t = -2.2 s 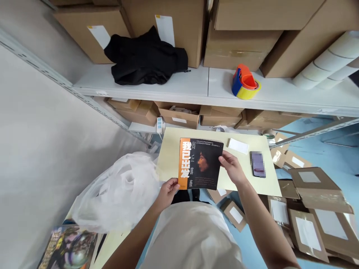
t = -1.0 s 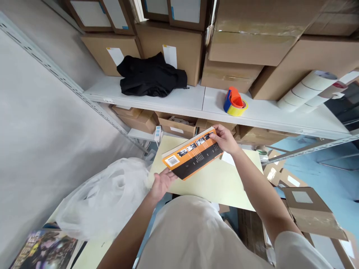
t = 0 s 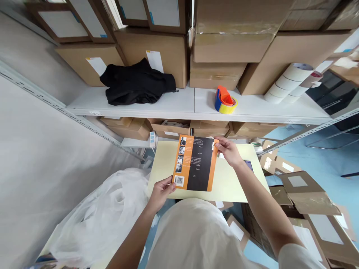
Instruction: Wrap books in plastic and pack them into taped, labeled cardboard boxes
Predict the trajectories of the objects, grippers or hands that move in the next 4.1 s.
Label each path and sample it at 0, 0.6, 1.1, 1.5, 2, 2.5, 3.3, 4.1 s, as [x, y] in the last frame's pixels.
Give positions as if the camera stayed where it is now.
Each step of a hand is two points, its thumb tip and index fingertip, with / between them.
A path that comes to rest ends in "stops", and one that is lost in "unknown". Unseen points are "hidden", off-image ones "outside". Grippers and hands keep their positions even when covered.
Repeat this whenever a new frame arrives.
black and orange book: [195, 163] [198, 165] [196, 165] [191, 160] [187, 156] [186, 166] [172, 161] [169, 157]
left hand: [177, 184]/[177, 175] [175, 181]/[171, 168] [173, 177]/[180, 172] [178, 173]/[178, 166] [165, 168]/[168, 162] [167, 178]/[168, 165] [158, 168]/[163, 162] [157, 164]/[158, 159]
right hand: [215, 143]/[213, 138] [224, 148]/[219, 135] [213, 142]/[208, 140] [190, 145]/[186, 143] [207, 162]/[203, 151] [198, 172]/[195, 165] [180, 164]/[178, 165] [178, 164]/[179, 158]

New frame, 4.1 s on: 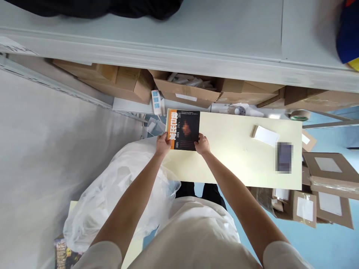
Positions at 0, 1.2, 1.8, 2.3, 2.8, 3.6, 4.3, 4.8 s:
orange and blue tape dispenser: [349, 36] [349, 36] [349, 36] [352, 32] outside [258, 160] [260, 159] [262, 158]
right hand: [197, 142]/[198, 134] [204, 148]/[204, 142] [281, 169]/[271, 160] outside outside [265, 170]/[267, 161] [266, 168]/[269, 159] [259, 181]/[258, 167]

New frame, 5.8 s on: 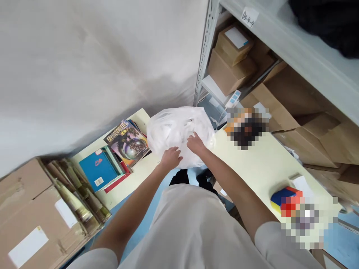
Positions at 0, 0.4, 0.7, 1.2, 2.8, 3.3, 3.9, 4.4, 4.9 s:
translucent plastic wrapping sheet: [181, 146] [178, 136] [174, 126] [204, 116] [279, 173] [262, 173] [253, 169] [248, 163] [248, 163]
left hand: [181, 157]/[181, 155] [178, 147]/[162, 127] [177, 134]/[158, 114] [188, 144]/[196, 146] [260, 138]/[248, 142] [245, 153]/[236, 149] [229, 158]/[232, 147] [228, 151]/[228, 140] [227, 128]/[227, 126]
right hand: [191, 145]/[189, 148] [191, 123]/[191, 115] [189, 132]/[188, 119] [203, 153]/[216, 113] [298, 193]/[289, 193] [270, 189]/[265, 187] [259, 187]/[265, 178] [258, 175]/[261, 169] [246, 143]/[249, 143]

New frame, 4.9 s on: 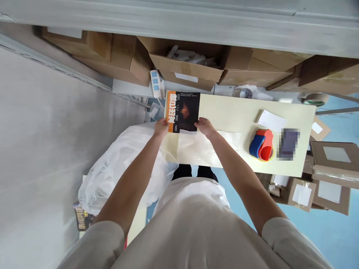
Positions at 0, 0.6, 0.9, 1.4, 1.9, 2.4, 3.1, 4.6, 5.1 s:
black and orange book: [182, 112] [185, 100] [213, 121] [229, 147] [227, 145] [228, 146] [234, 148] [209, 141] [209, 142]
translucent plastic wrapping sheet: [201, 149] [201, 149] [201, 149] [201, 149] [201, 149] [201, 149] [208, 145] [205, 142] [208, 145]
left hand: [170, 123]/[169, 119] [172, 115]/[172, 109] [194, 134]/[193, 127] [211, 156]/[211, 152] [211, 160]/[214, 148] [211, 161]/[213, 148] [232, 166]/[230, 152] [192, 146]/[190, 138] [195, 155]/[194, 142]
right hand: [193, 125]/[195, 124] [203, 113]/[201, 107] [227, 133]/[224, 127] [239, 155]/[237, 151] [231, 157]/[237, 148] [232, 153]/[233, 149] [241, 157]/[241, 152] [201, 154]/[198, 146] [218, 152]/[219, 145]

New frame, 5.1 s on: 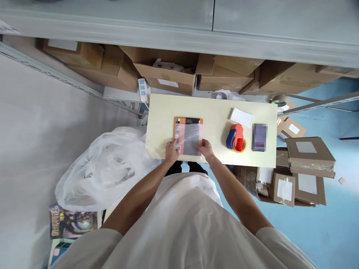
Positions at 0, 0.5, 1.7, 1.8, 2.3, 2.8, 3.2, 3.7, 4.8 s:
black and orange book: [188, 137] [186, 135] [171, 125] [170, 120] [168, 109] [167, 108] [166, 108] [163, 105] [163, 105]
translucent plastic wrapping sheet: [187, 140] [185, 138] [170, 128] [169, 123] [167, 112] [166, 111] [165, 110] [162, 107] [162, 107]
left hand: [177, 151]/[177, 139] [175, 139]/[173, 132] [161, 138]/[156, 128] [160, 133]/[155, 122] [158, 123]/[153, 111] [156, 121]/[151, 110] [162, 123]/[161, 112] [165, 130]/[165, 124] [133, 246]/[130, 239]
right hand: [198, 146]/[199, 141] [183, 146]/[187, 140] [177, 144]/[182, 132] [176, 138]/[180, 126] [175, 127]/[180, 115] [175, 128]/[180, 116] [179, 131]/[184, 119] [197, 142]/[199, 134] [140, 205]/[141, 202]

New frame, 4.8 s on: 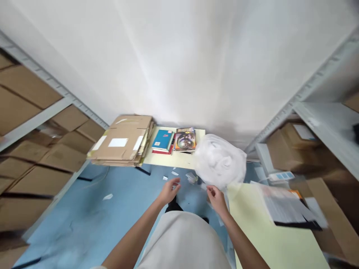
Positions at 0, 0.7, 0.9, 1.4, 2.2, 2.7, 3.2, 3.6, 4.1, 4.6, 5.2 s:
flattened cardboard box with white labels: [121, 138] [105, 132] [103, 132] [92, 134] [91, 147] [126, 161] [223, 200] outside outside outside outside
left hand: [182, 186]/[182, 181] [117, 159]/[116, 160] [117, 158]/[116, 159] [102, 155]/[105, 158] [71, 156]/[69, 158] unknown
right hand: [208, 190]/[205, 188] [133, 159]/[137, 153] [134, 153]/[140, 148] [124, 146]/[125, 144] [133, 165]/[136, 163] [164, 152]/[177, 143] outside unknown

